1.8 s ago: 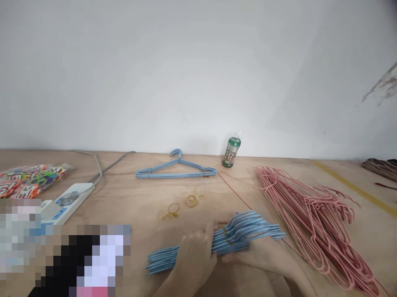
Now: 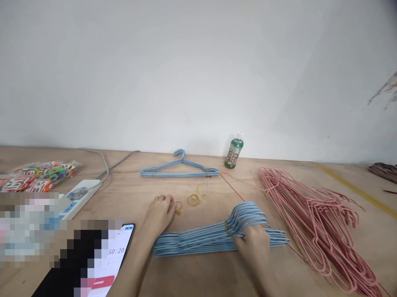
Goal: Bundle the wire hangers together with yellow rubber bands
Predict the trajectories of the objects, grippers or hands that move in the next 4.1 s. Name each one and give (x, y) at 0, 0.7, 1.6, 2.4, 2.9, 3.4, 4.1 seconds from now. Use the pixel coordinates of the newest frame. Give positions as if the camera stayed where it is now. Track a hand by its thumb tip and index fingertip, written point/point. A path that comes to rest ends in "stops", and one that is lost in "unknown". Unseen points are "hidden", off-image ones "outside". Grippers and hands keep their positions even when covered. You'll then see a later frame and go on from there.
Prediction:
bundle of blue wire hangers: (223, 236) (223, 236) (222, 236) (223, 235) (255, 229) (269, 219) (266, 226)
yellow rubber band: (178, 206) (179, 208) (170, 208) (172, 206) (176, 210) (184, 214) (182, 214)
left hand: (174, 202)/(174, 205) (177, 205)/(176, 206) (177, 192)/(173, 191) (185, 200)/(184, 185) (181, 213)/(179, 182) (193, 226)/(193, 190) (189, 218)/(188, 186)
right hand: (240, 229)/(238, 231) (240, 229)/(238, 231) (241, 229)/(237, 230) (240, 228)/(239, 233) (261, 216)/(268, 227) (273, 207)/(281, 222) (268, 216)/(268, 220)

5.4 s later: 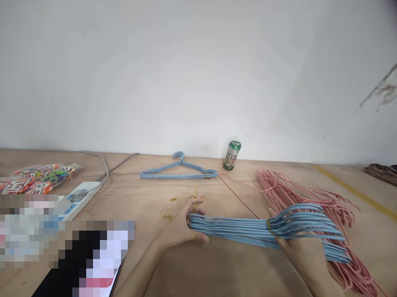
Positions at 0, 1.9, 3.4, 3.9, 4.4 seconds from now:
bundle of blue wire hangers: (267, 230) (261, 224) (300, 223) (304, 228) (302, 226)
yellow rubber band: (191, 221) (208, 225) (239, 223) (244, 228) (234, 224)
left hand: (207, 243)/(202, 202) (218, 245)/(218, 245) (205, 221)/(195, 196) (204, 219)/(210, 203) (209, 217)/(209, 204)
right hand: (273, 223)/(274, 224) (273, 210)/(269, 209) (307, 200)/(304, 219) (313, 202)/(310, 221) (313, 205)/(317, 224)

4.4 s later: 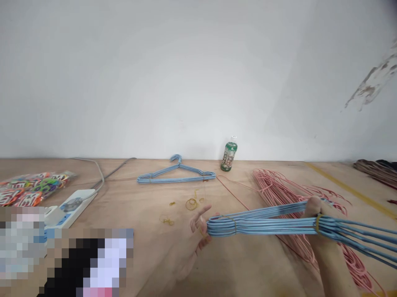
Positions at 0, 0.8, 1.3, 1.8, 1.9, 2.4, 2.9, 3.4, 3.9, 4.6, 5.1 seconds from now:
bundle of blue wire hangers: (299, 223) (282, 221) (273, 221) (258, 226) (254, 229) (262, 217) (259, 222) stops
yellow rubber band: (234, 225) (221, 231) (223, 246) (217, 235) (216, 233) (211, 222) (211, 236) (209, 230) (208, 227) (212, 230) (211, 228)
left hand: (209, 219)/(209, 206) (216, 222)/(209, 220) (225, 245)/(221, 245) (232, 276)/(223, 252) (234, 274)/(226, 245) (208, 227)/(209, 217) (222, 250)/(216, 240) (218, 245)/(214, 215) (214, 233)/(212, 222) stops

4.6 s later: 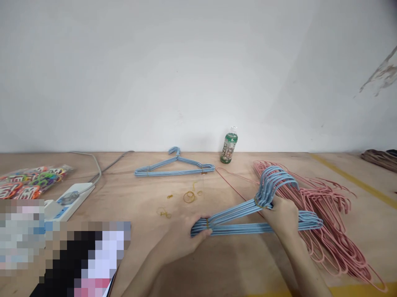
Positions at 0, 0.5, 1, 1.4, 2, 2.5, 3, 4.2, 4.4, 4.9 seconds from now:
bundle of blue wire hangers: (256, 214) (256, 214) (254, 214) (251, 214) (252, 215) (253, 215) (253, 215) (245, 219) stops
yellow rubber band: (208, 224) (207, 222) (205, 223) (204, 222) (206, 225) (207, 224) (206, 224) (199, 234) stops
yellow rubber band: (163, 213) (163, 213) (163, 213) (163, 213) (163, 213) (163, 213) (163, 213) (168, 210) (166, 206) (172, 217)
left hand: (208, 230)/(212, 218) (210, 230)/(211, 216) (211, 232)/(210, 216) (210, 229)/(210, 222) (206, 234)/(213, 220) (210, 233)/(210, 219) (215, 232)/(209, 224) (171, 211)/(171, 210) (167, 206)/(169, 204) (175, 210)/(167, 215)
right hand: (259, 199)/(263, 204) (258, 199)/(262, 204) (257, 200)/(260, 204) (254, 201)/(257, 204) (253, 200)/(258, 204) (255, 200)/(257, 202) (255, 200)/(257, 203) (249, 204)/(250, 207) stops

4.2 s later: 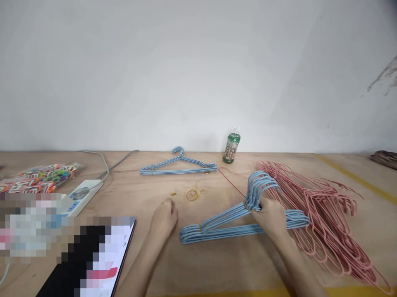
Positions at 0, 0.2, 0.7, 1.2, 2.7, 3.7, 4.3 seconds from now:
yellow rubber band: (172, 206) (170, 203) (175, 213) (176, 214) (180, 205) (195, 222) hidden
left hand: (175, 207)/(175, 207) (171, 202)/(172, 201) (179, 206)/(171, 212) (177, 208)/(177, 212) (193, 202)/(191, 193) (208, 242)/(203, 196) (216, 242)/(212, 205)
right hand: (251, 203)/(252, 205) (251, 203)/(252, 206) (249, 204)/(250, 207) (248, 205)/(249, 206) (245, 203)/(248, 207) (245, 204)/(246, 208) (246, 206)/(243, 207)

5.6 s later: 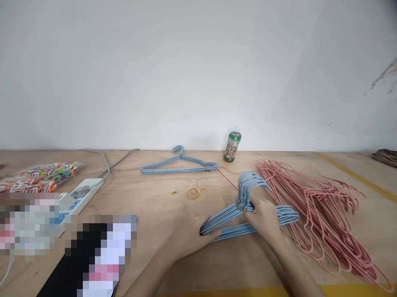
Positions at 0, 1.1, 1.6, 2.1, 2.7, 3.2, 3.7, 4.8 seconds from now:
bundle of blue wire hangers: (239, 217) (238, 216) (236, 214) (237, 213) (239, 216) (236, 213) (229, 211) (214, 196)
yellow rubber band: hidden (212, 227) (211, 222) (213, 222) (240, 224) (246, 223) (245, 221) (278, 200)
left hand: (218, 231)/(210, 234) (226, 249)/(213, 200) (227, 247)/(215, 202) (225, 246)/(219, 206) (214, 240)/(218, 216) (213, 225)/(216, 210) (209, 220)/(213, 215) (198, 204)/(194, 203)
right hand: (249, 206)/(244, 205) (245, 204)/(243, 204) (242, 208)/(240, 198) (229, 237)/(228, 231) (236, 223)/(236, 228) (255, 221)/(255, 233) (250, 211)/(254, 223) (282, 195)/(288, 182)

